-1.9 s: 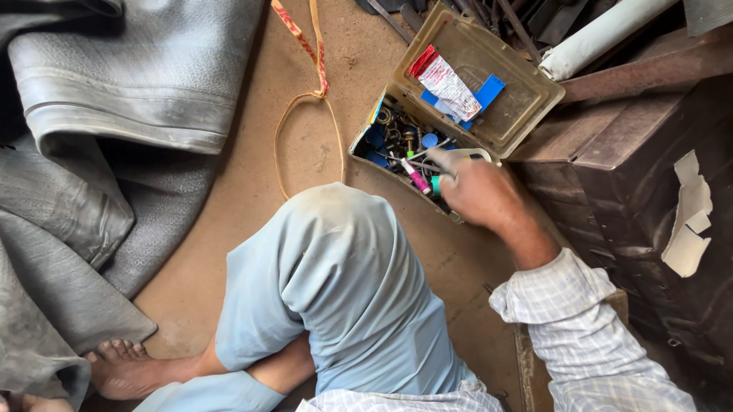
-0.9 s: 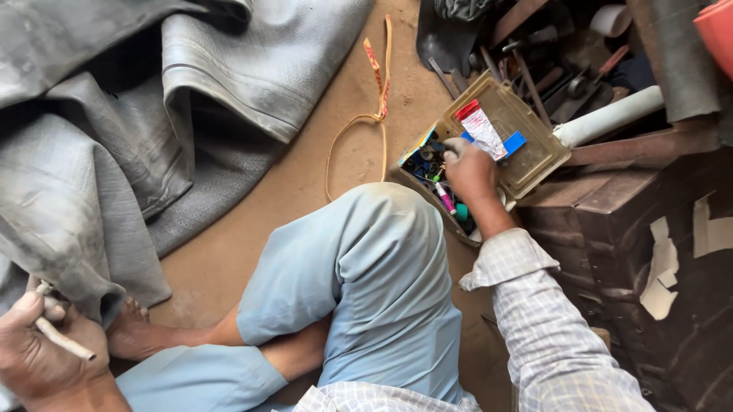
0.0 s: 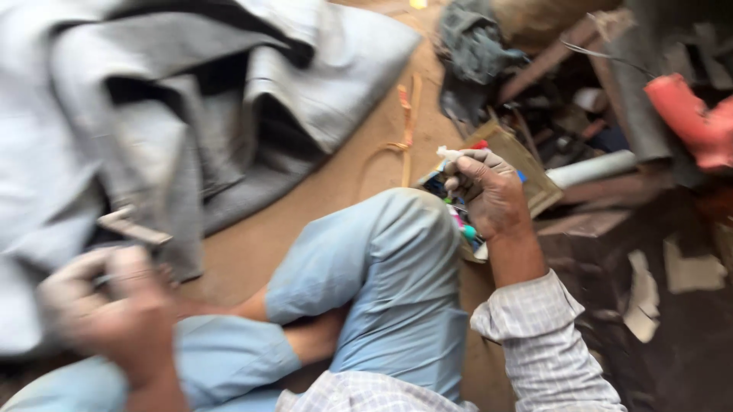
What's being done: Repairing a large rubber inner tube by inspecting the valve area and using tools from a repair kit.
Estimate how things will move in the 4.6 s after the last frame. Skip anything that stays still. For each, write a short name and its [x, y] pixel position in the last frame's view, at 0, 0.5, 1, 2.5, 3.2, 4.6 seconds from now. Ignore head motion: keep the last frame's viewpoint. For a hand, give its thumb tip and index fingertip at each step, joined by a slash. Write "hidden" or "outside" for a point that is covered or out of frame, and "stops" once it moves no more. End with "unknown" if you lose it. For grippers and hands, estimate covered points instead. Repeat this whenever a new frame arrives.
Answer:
large grey rubber inner tube: [166, 120] [112, 262] [89, 289] [89, 289] [89, 289] [119, 219]
small white glue tube: [457, 154] [300, 252] [265, 293] [279, 296] [273, 288] [257, 235]
left hand: [116, 255]/[113, 276] [266, 273]/[253, 256] [228, 316]/[232, 305] [267, 298]/[266, 300] [265, 273]/[268, 285] [211, 261]/[178, 261]
right hand: [467, 160]/[459, 158] [323, 234]/[313, 223] [292, 280]/[279, 257] [280, 303]/[279, 300] [276, 301]/[276, 299] [262, 239]/[253, 229]

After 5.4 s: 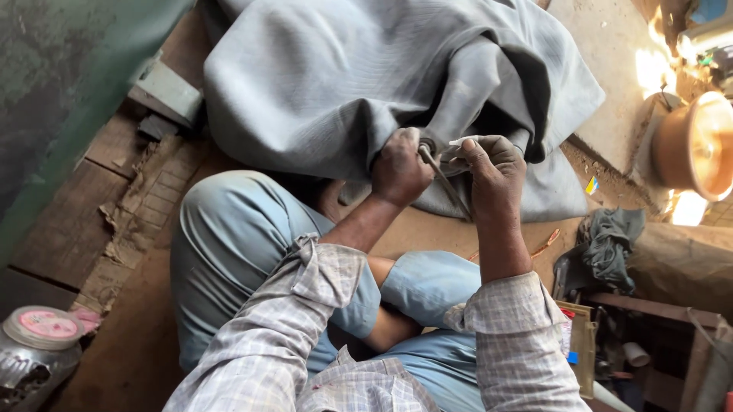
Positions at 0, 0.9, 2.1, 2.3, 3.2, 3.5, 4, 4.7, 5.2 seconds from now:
large grey rubber inner tube: [401, 80] [402, 78] [454, 106] stops
small white glue tube: [460, 143] [479, 182] [544, 349] hidden hidden hidden [578, 328] [470, 263] [416, 218]
white tube with red end: [566, 332] [566, 332] [566, 332] [562, 337] [575, 347] stops
left hand: [436, 151]/[419, 142] [440, 151]/[423, 135] [438, 180]/[444, 149] [441, 186]/[443, 167] [463, 233]/[470, 216] [477, 256]/[482, 237] [509, 274]/[518, 257] [492, 254]/[476, 253] [412, 203]/[396, 213]
right hand: [470, 140]/[465, 143] [480, 188]/[479, 189] [539, 352]/[545, 350] [538, 353]/[539, 348] [526, 345]/[533, 348] [531, 343]/[535, 345] [585, 329]/[587, 324] [463, 259]/[451, 248] [430, 228]/[431, 221]

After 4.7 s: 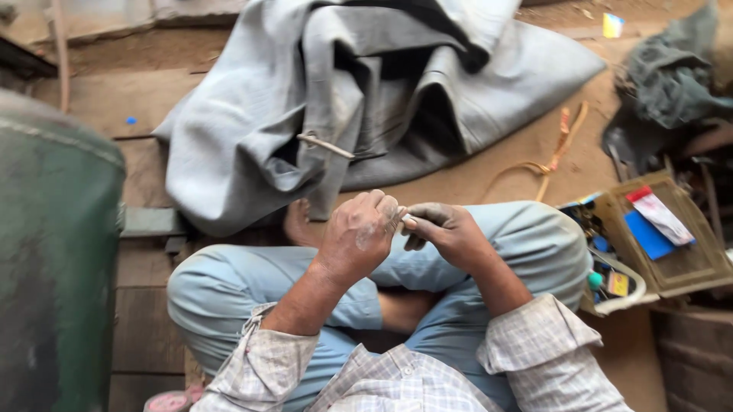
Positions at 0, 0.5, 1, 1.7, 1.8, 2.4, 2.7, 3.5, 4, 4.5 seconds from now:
large grey rubber inner tube: [344, 86] [344, 86] [344, 86] [344, 86] [344, 86] [344, 86] [344, 86] [339, 91] [338, 99] [324, 103]
small white glue tube: [408, 221] [366, 207] [375, 194] [383, 187] [380, 186] [411, 168] [420, 159] [409, 161] [398, 139] [336, 167]
left hand: [402, 207]/[389, 215] [361, 195]/[358, 211] [363, 189]/[360, 184] [370, 176]/[372, 180] [368, 176]/[371, 180] [377, 202]/[375, 203] [374, 205]/[372, 207] [325, 159]/[318, 150] [359, 169]/[328, 167] [332, 150]/[315, 157]
right hand: [409, 219]/[401, 214] [369, 211]/[370, 204] [378, 198]/[376, 190] [385, 188]/[380, 186] [383, 187]/[380, 183] [411, 169]/[403, 165] [421, 159]/[415, 156] [412, 164]/[407, 158] [402, 141]/[394, 133] [334, 172]/[330, 167]

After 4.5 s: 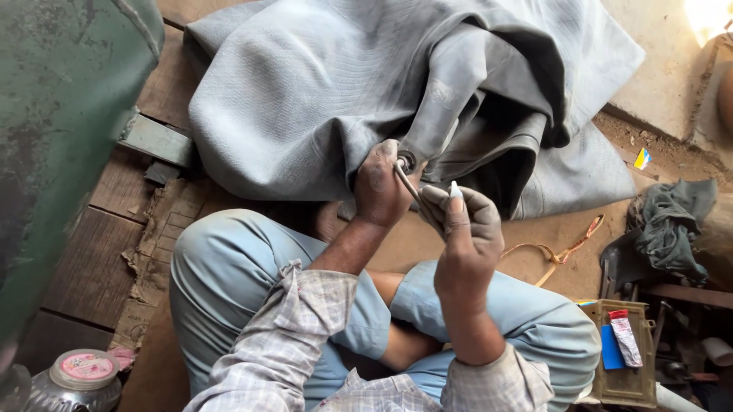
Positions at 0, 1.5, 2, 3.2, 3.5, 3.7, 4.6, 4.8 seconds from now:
large grey rubber inner tube: [412, 97] [451, 108] [415, 98] [376, 98] [375, 99] [374, 100] [367, 103] [367, 105]
small white glue tube: [456, 195] [461, 179] [421, 156] [414, 150] [413, 148] [414, 147] [416, 153] [416, 155]
left hand: [424, 159]/[402, 155] [390, 163]/[389, 173] [386, 159]/[388, 175] [393, 153]/[402, 161] [394, 153]/[403, 162] [395, 153]/[404, 165] [399, 153]/[408, 173] [400, 155]/[408, 174]
right hand: [453, 200]/[446, 189] [462, 187]/[460, 175] [424, 159]/[422, 154] [416, 147]/[419, 151] [417, 144]/[421, 149] [416, 144]/[422, 150] [417, 147]/[426, 153] [419, 148]/[426, 154]

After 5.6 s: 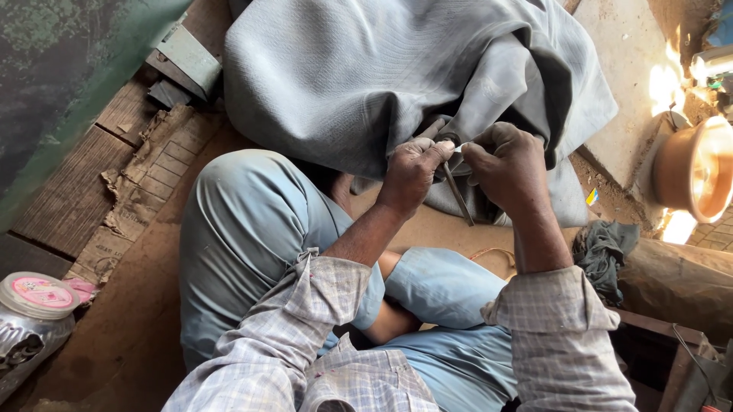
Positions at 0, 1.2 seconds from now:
left hand: [447, 145]/[447, 167] [457, 158]/[447, 178]

